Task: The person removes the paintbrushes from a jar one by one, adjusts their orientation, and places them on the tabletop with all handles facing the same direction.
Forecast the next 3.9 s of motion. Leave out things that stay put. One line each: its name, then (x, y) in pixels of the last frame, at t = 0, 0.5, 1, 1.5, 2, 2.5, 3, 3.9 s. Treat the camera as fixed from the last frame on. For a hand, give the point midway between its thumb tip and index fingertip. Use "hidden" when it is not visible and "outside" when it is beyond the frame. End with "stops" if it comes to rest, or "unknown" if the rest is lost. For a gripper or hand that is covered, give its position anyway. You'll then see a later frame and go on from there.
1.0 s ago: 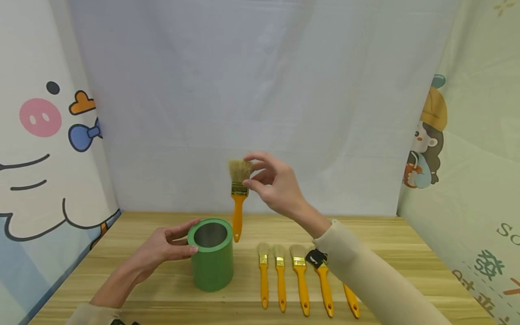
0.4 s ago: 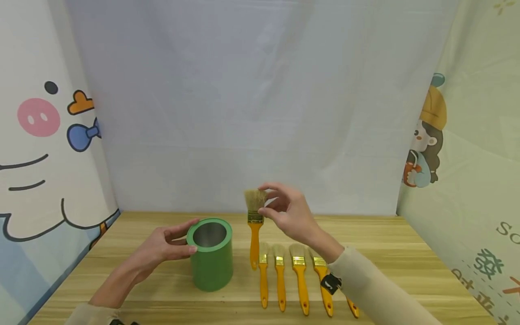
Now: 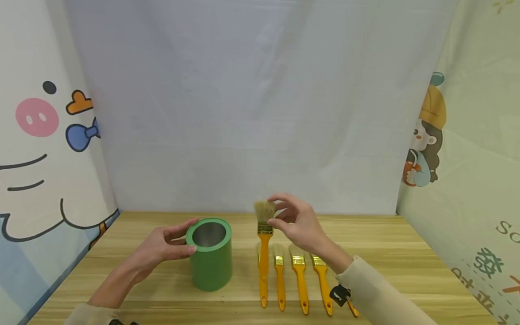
wide paintbrush with yellow handle: (265, 239) (286, 246) (309, 251) (332, 251) (356, 259) (368, 272) stops
right hand: (263, 209) (284, 216) (305, 219) (326, 218) (347, 224) (353, 238) (351, 243) (349, 246)

